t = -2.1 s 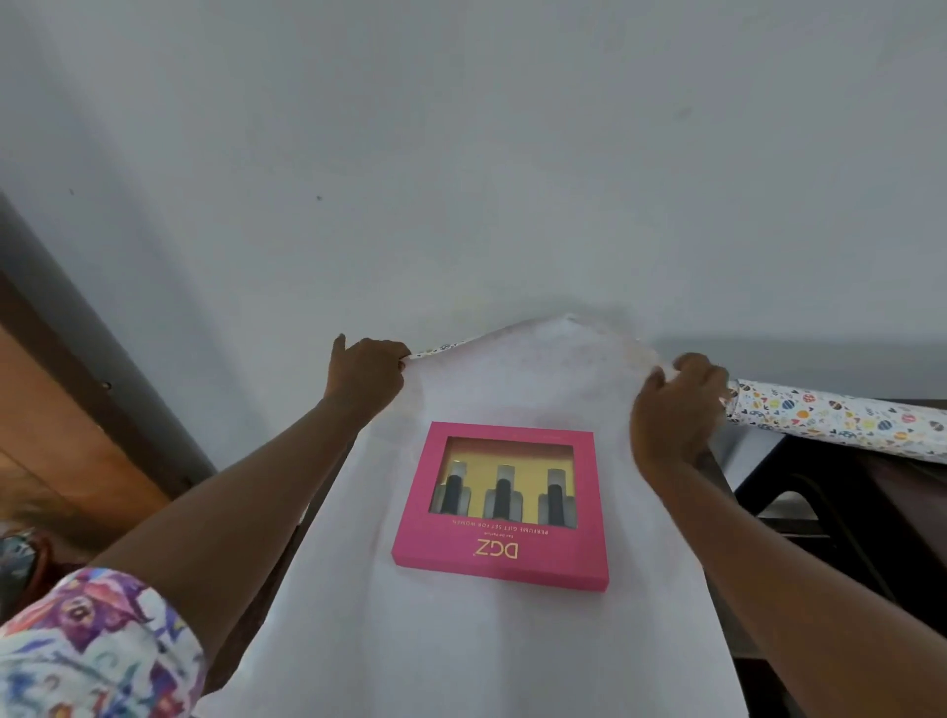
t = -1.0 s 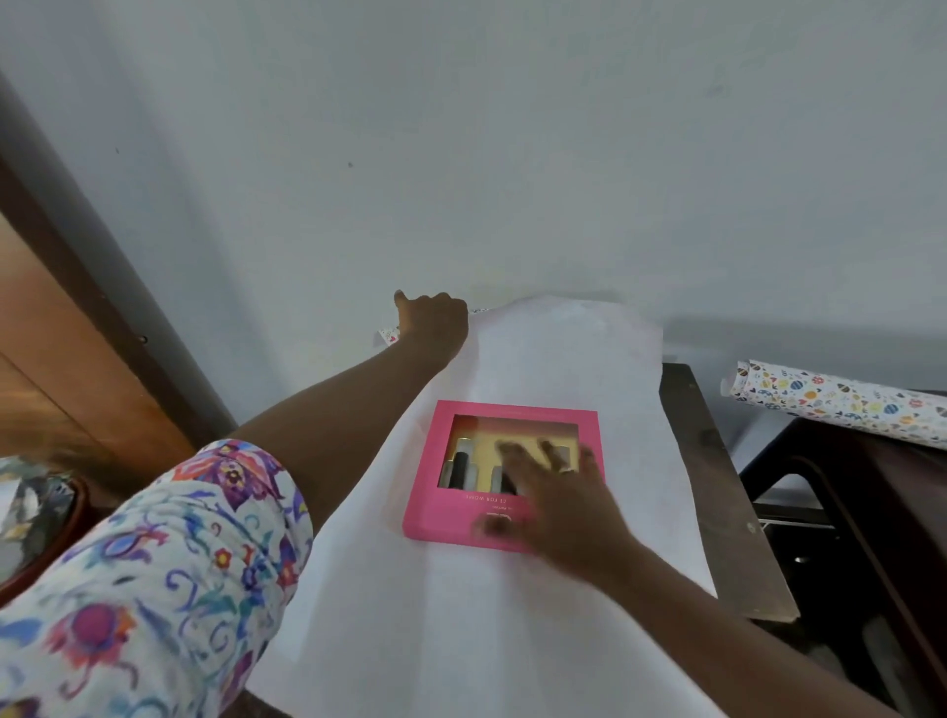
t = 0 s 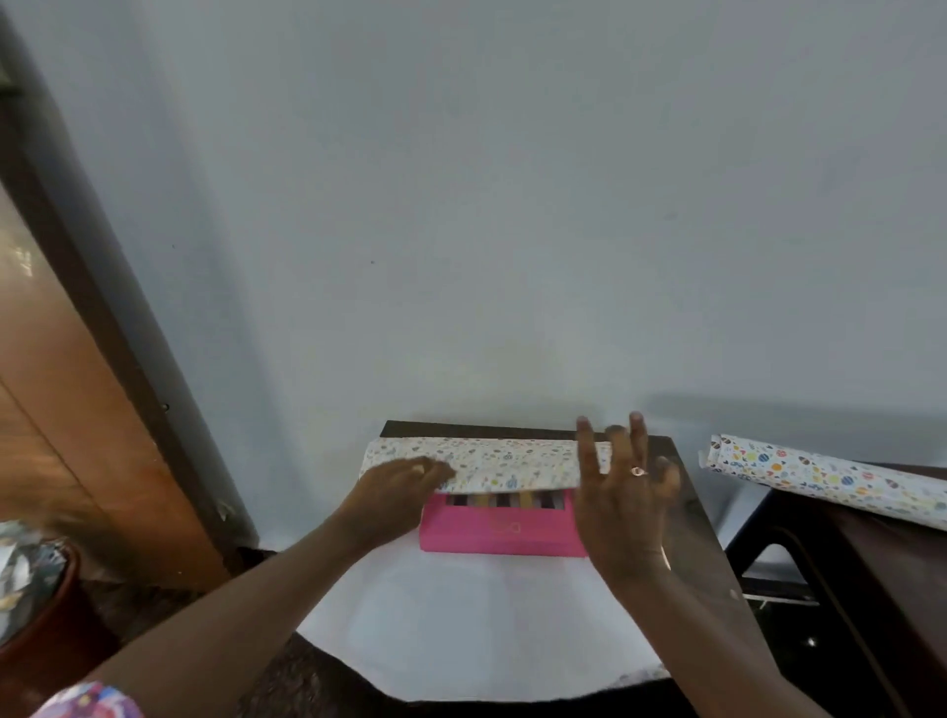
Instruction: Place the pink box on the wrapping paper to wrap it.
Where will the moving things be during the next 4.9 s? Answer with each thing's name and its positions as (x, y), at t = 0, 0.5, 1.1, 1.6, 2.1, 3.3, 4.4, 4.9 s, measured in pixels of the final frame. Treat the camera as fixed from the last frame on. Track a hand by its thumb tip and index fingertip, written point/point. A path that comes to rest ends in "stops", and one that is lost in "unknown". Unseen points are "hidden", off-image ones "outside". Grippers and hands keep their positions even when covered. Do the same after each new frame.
pink gift box: (503, 518) (496, 537) (507, 541) (525, 545) (530, 561) (539, 546) (536, 556) (530, 550)
patterned wrapping paper sheet: (500, 565) (498, 512) (500, 516) (504, 519) (509, 538) (508, 510) (505, 534) (499, 532)
left hand: (418, 498)/(443, 494) (475, 557)/(447, 517) (468, 560)/(471, 504) (471, 549)/(469, 507) (453, 602)/(454, 577) (456, 571)/(470, 561) (442, 577)/(478, 544) (451, 552)/(477, 532)
right hand: (605, 482)/(590, 431) (567, 544)/(553, 508) (538, 543)/(534, 488) (548, 667)/(534, 644) (524, 597)/(563, 564) (469, 624)/(509, 542) (530, 588)/(562, 576) (533, 634)/(553, 575)

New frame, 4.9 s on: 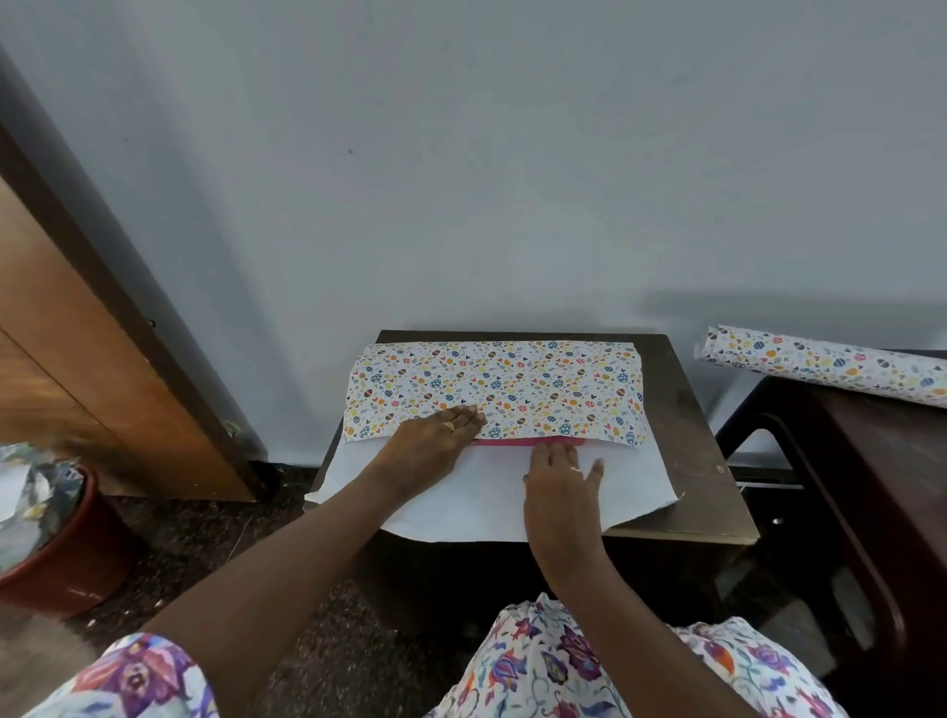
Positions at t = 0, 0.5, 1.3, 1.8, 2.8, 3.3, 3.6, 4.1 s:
pink gift box: (527, 441) (524, 440) (512, 445) (516, 445) (525, 445) (527, 447) (521, 447) (508, 453)
left hand: (452, 444)/(476, 426) (462, 447)/(484, 429) (434, 462)/(460, 445) (445, 451)/(481, 445) (468, 437)/(485, 396) stops
right hand: (531, 511)/(549, 460) (550, 478)/(561, 449) (611, 455)/(561, 427) (498, 424)/(496, 404) (616, 432)/(574, 402) (687, 413)/(677, 411) (613, 399)/(627, 399) (884, 423)/(936, 386)

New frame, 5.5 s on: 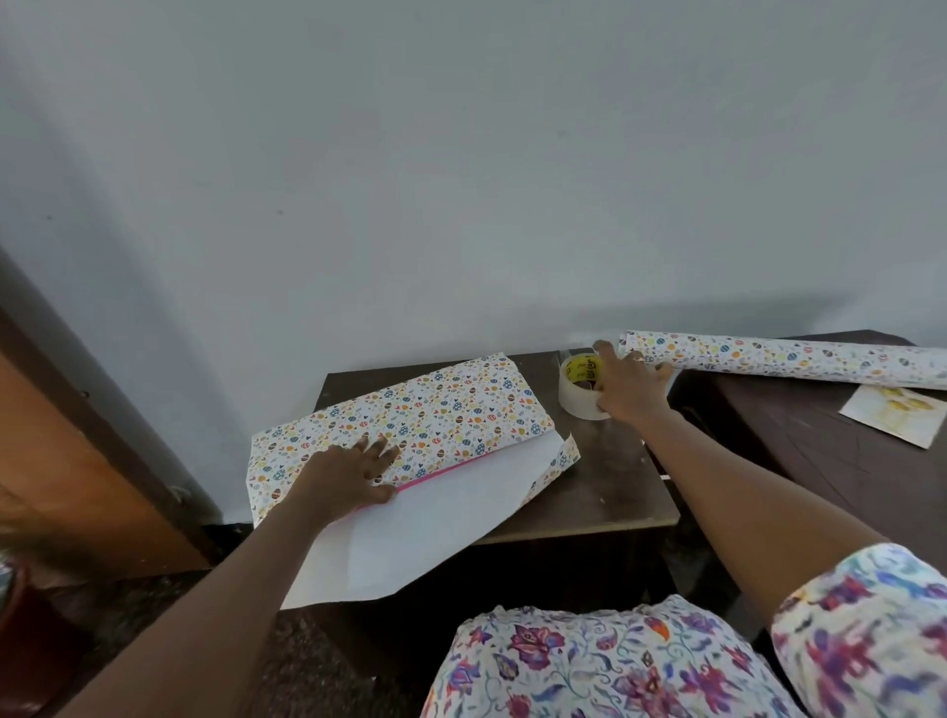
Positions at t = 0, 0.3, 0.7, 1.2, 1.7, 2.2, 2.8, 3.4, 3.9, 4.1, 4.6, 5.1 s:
patterned wrapping paper sheet: (414, 462) (415, 460) (420, 456) (431, 456) (430, 457) (432, 458) (419, 462) (401, 432) stops
roll of clear tape with yellow core: (587, 386) (588, 384) (590, 383) (584, 382) (580, 383) (581, 392) (584, 396) (586, 399) (583, 398) (582, 397) (563, 382) (560, 378)
roll of patterned wrapping paper: (792, 358) (792, 358) (792, 358) (792, 358) (792, 358) (792, 358) (772, 352) (772, 335) (774, 341) (717, 337) stops
left hand: (400, 480)/(405, 433) (403, 476)/(409, 430) (432, 456)/(403, 467) (438, 460)/(430, 436) (438, 460)/(429, 441) (438, 462)/(423, 440) (468, 405)/(423, 418) (552, 413)/(562, 395) (554, 414)/(567, 374) (553, 412)/(559, 385) (549, 409)/(546, 382) (545, 397)/(548, 384)
right hand: (605, 402)/(600, 349) (592, 401)/(598, 382) (588, 409)/(591, 407) (584, 418)/(588, 421) (593, 407)/(593, 400) (603, 415)/(606, 398) (647, 366)/(653, 339) (678, 345)/(678, 320) (664, 362)/(660, 315) (586, 330)/(587, 332) (548, 379)/(554, 381) (559, 404)/(557, 402)

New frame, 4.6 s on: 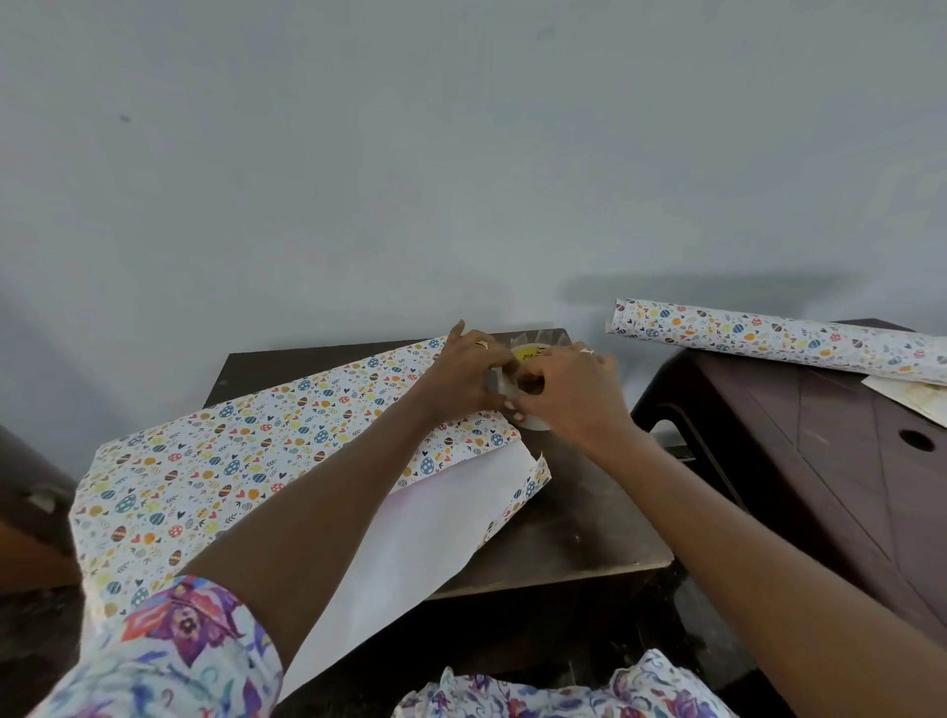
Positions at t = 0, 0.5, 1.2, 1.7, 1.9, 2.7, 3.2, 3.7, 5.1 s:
pink gift box: hidden hidden hidden (380, 496) (303, 531) (336, 519) (336, 520) (351, 510) (295, 531)
patterned wrapping paper sheet: (306, 456) (306, 456) (306, 456) (306, 456) (305, 500) (320, 491) (320, 500) (329, 495) (302, 509)
left hand: (513, 409)/(510, 374) (509, 395)/(512, 377) (519, 394)/(517, 375) (361, 304)/(383, 305) (327, 381)/(302, 383) (330, 517)/(308, 518) (326, 507)/(317, 429) (321, 512)/(317, 435) (338, 602)/(343, 560)
right hand: (513, 376)/(520, 376) (525, 407)/(523, 405) (523, 447)/(528, 453) (425, 403)/(422, 313) (372, 477)/(339, 376) (364, 487)/(319, 400) (362, 489)/(341, 408) (388, 495)/(372, 406) (369, 476)/(314, 411)

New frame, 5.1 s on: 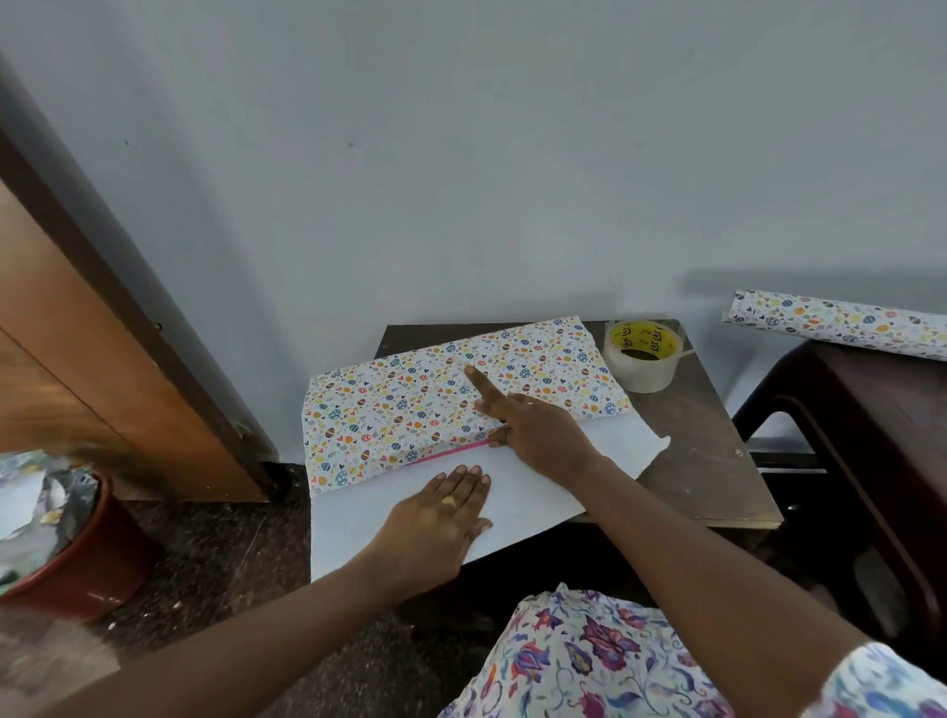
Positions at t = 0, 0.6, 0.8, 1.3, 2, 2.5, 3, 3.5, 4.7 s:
pink gift box: (456, 450) (463, 442) (468, 441) (466, 441) (480, 405) (448, 371) (474, 350) stops
patterned wrapping paper sheet: (462, 434) (466, 428) (468, 426) (466, 427) (462, 395) (457, 413) (490, 416) stops
left hand: (488, 504)/(483, 484) (459, 442)/(459, 400) (457, 434)/(459, 392) (421, 472)/(430, 417) (465, 445)/(470, 409) (471, 526)/(516, 488) (475, 377)/(496, 367) (451, 331)/(452, 326) (460, 295)/(451, 288)
right hand: (505, 422)/(476, 359) (489, 427)/(473, 357) (489, 428)/(472, 361) (491, 431)/(473, 354) (506, 399)/(460, 332) (510, 370)/(458, 277) (506, 332)/(456, 231) (500, 322)/(461, 228) (475, 296)/(471, 300)

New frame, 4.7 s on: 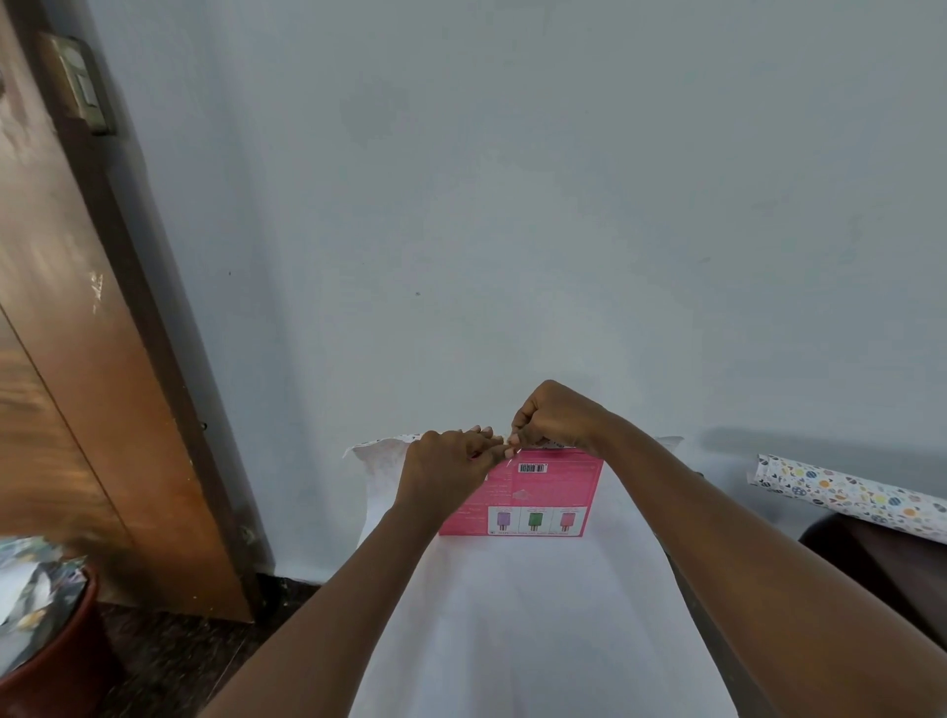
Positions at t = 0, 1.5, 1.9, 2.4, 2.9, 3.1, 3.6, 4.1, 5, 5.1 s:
pink gift box: (521, 494) (522, 496) (523, 500) (529, 502) (525, 511) (526, 554) (520, 596) (512, 595) hidden hidden
patterned wrapping paper sheet: (525, 570) (526, 571) (527, 572) (529, 573) (527, 576) (520, 580) (513, 571) (511, 567) (529, 550) (530, 546)
left hand: (507, 442)/(496, 431) (508, 459)/(497, 432) (504, 462)/(495, 435) (499, 472)/(493, 441) (498, 528)/(494, 482) (480, 544)/(485, 534) (465, 605)/(492, 585) (507, 640)/(513, 613) (518, 565)/(498, 559) (518, 551)/(503, 535)
right hand: (519, 442)/(515, 445) (518, 440)/(520, 433) (503, 458)/(513, 443) (515, 448)/(526, 449) (525, 490)/(532, 470) (564, 545)/(533, 506) (562, 582)/(538, 561) (540, 587)/(542, 568) (549, 604)/(575, 580) (567, 583)/(567, 537)

